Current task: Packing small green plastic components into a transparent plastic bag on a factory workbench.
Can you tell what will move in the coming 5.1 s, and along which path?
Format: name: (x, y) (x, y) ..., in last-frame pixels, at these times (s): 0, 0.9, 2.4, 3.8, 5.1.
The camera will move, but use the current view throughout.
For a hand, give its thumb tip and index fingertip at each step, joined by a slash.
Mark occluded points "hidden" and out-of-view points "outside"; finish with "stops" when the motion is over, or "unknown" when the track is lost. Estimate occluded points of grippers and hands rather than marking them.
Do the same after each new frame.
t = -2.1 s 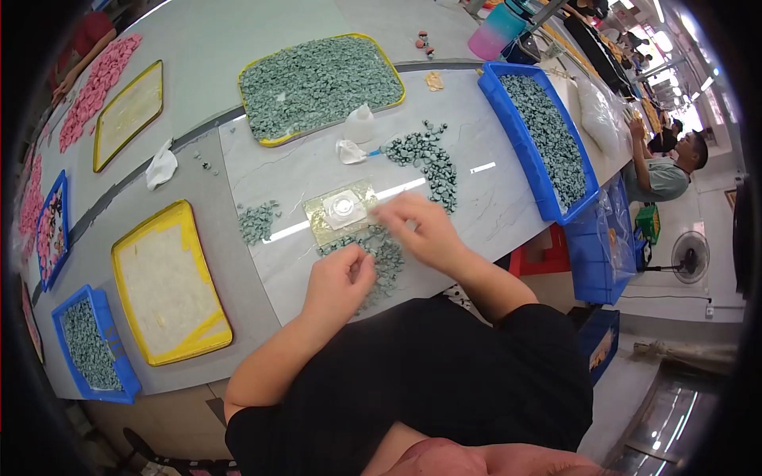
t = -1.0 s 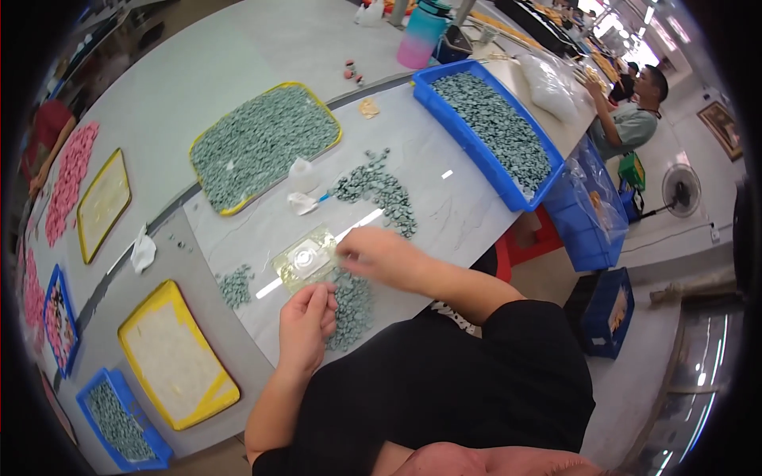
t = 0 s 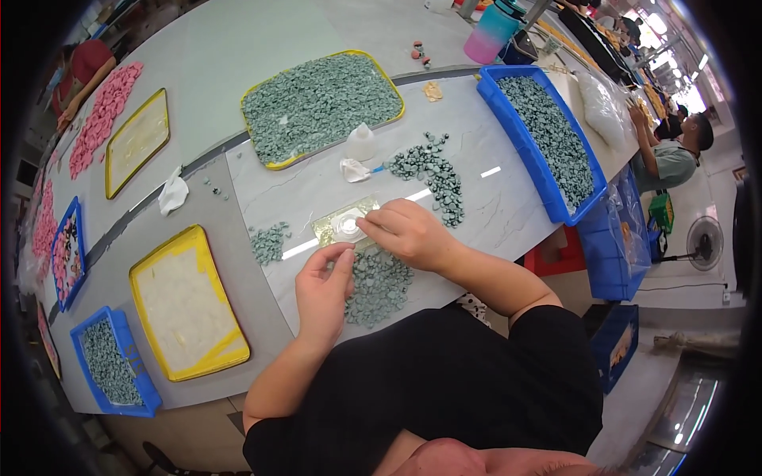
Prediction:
small green and black plastic piece: (356, 220) (346, 246) hidden hidden hidden
left hand: (349, 255)/(351, 246) (324, 248)/(333, 269) (348, 259)/(354, 276) (346, 256)/(357, 261) (311, 273)/(322, 281)
right hand: (385, 239)/(364, 222) (358, 255)/(354, 244) (426, 223)/(419, 215) (358, 268)/(353, 253) (331, 284)/(315, 276)

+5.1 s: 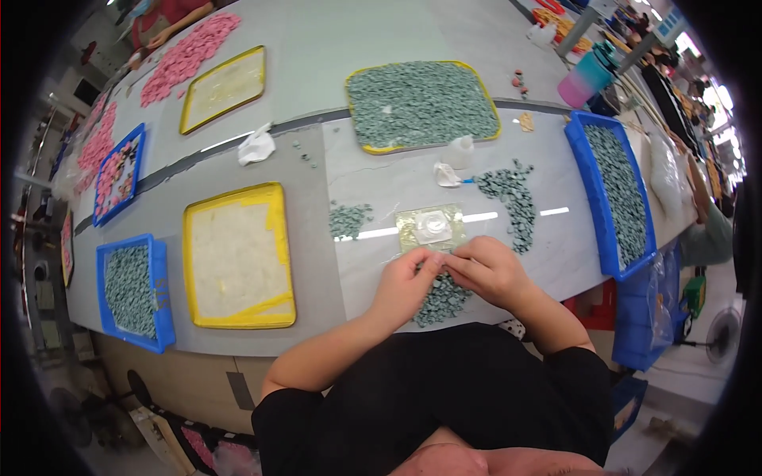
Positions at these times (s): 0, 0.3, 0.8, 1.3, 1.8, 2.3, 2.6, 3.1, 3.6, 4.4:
small green and black plastic piece: (443, 262) (457, 250) (464, 225) (471, 225) (471, 236) (452, 253) (453, 258) hidden hidden hidden
left hand: (439, 256)/(441, 267) (447, 253)/(451, 264) (445, 249)/(452, 254) (448, 248)/(453, 241) (446, 245)/(449, 254) (442, 243)/(446, 260) (444, 248)/(447, 262) (459, 262)/(454, 279) (453, 260)/(458, 251) (457, 262)/(461, 259)
right hand: (455, 271)/(450, 259) (469, 259)/(466, 247) (480, 242)/(473, 228) (479, 238)/(477, 228) (476, 242)/(477, 242) (465, 268)/(463, 255) (460, 273)/(459, 262) (499, 237)/(494, 226) (502, 242)/(496, 231) (478, 257)/(477, 246)

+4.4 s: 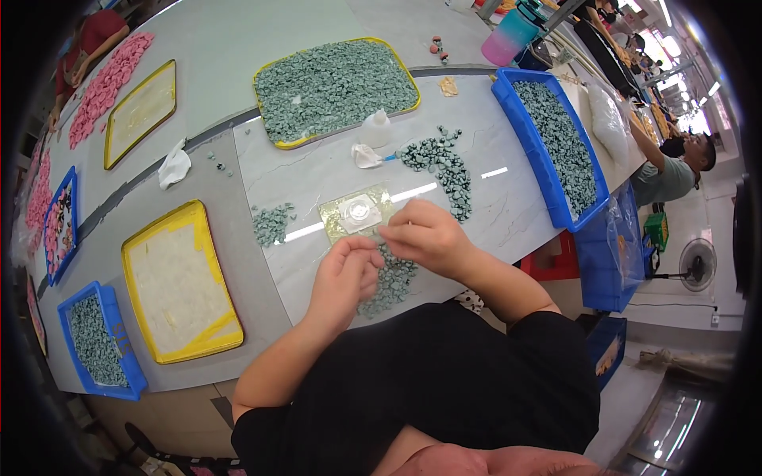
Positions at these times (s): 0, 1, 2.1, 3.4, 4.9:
small green and black plastic piece: (377, 231) (383, 201) (370, 237) (357, 254) hidden
left hand: (367, 253)/(372, 248) (356, 246)/(371, 252) (349, 238)/(357, 249) (343, 246)/(356, 267) (351, 253)/(358, 248)
right hand: (392, 243)/(384, 231) (394, 210)/(391, 202) (386, 245)/(381, 234) (371, 266)/(369, 261) (444, 181)/(441, 175)

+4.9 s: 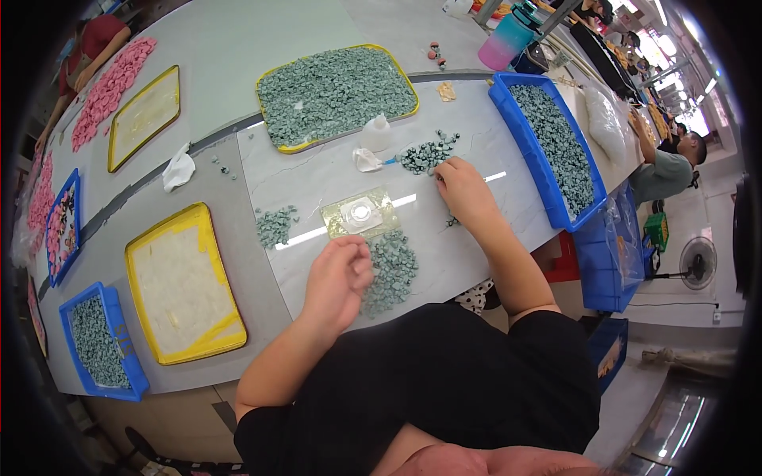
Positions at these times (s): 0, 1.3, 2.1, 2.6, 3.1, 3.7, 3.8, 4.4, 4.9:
small green and black plastic piece: hidden hidden (368, 209) (366, 229) (366, 242) hidden hidden hidden hidden
left hand: (353, 247)/(359, 242) (359, 245)/(362, 238) (348, 239)/(355, 245) (351, 239)/(362, 244) (357, 244)/(363, 249) (376, 256)/(375, 263) (372, 254)/(371, 256) (365, 245)/(375, 245) (356, 242)/(364, 232)
right hand: (440, 180)/(437, 174) (386, 240)/(377, 227) (384, 223)/(377, 211) (380, 238)/(378, 232) (380, 249)/(376, 242) (408, 213)/(405, 205) (423, 194)/(419, 184) (401, 220)/(393, 208) (392, 235)/(379, 217)

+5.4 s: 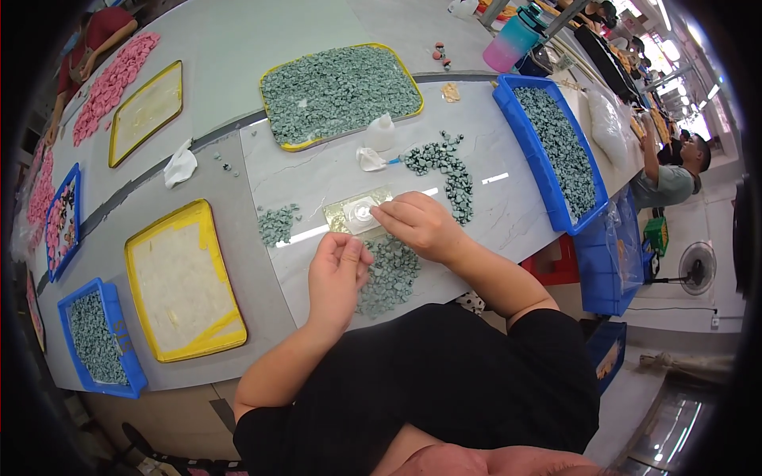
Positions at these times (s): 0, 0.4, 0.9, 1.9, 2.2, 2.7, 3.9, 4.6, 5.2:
small green and black plastic piece: (370, 211) (377, 222) (367, 242) (378, 243) hidden hidden hidden hidden hidden
small green and black plastic piece: hidden hidden hidden hidden hidden hidden (370, 208) (377, 225) (378, 245)
left hand: (356, 240)/(359, 245) (353, 234)/(366, 253) (354, 233)/(363, 259) (369, 245)/(375, 256) (367, 245)/(373, 246) (374, 244)/(384, 250) (362, 240)/(366, 245) (357, 237)/(372, 252) (366, 244)/(376, 262)
right hand: (395, 226)/(378, 211) (386, 227)/(382, 221) (384, 253)/(377, 241) (390, 252)/(383, 237) (447, 191)/(438, 182) (421, 215)/(419, 202) (395, 225)/(379, 209) (388, 231)/(386, 226) (386, 250)/(389, 246)

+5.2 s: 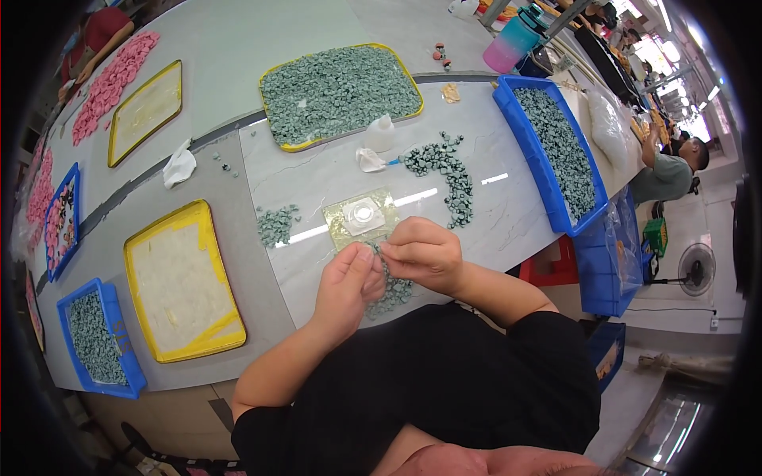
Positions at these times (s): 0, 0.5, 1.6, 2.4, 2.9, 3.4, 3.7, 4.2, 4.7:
small green and black plastic piece: hidden hidden (438, 200) (379, 238) (368, 212) (370, 212) (369, 212) (370, 235) (355, 252)
left hand: (366, 248)/(376, 266) (369, 259)/(378, 268) (339, 237)/(346, 234) (362, 253)/(366, 245) (351, 245)/(355, 241) (349, 245)/(352, 237) (344, 242)/(348, 250) (344, 242)/(355, 260) (343, 246)/(356, 265)
right hand: (386, 254)/(389, 250) (386, 258)/(383, 246) (444, 206)/(441, 197) (396, 247)/(387, 234) (389, 225)/(375, 210) (385, 223)/(375, 210) (380, 220)/(377, 210) (379, 234)/(378, 238) (374, 262)/(366, 251)

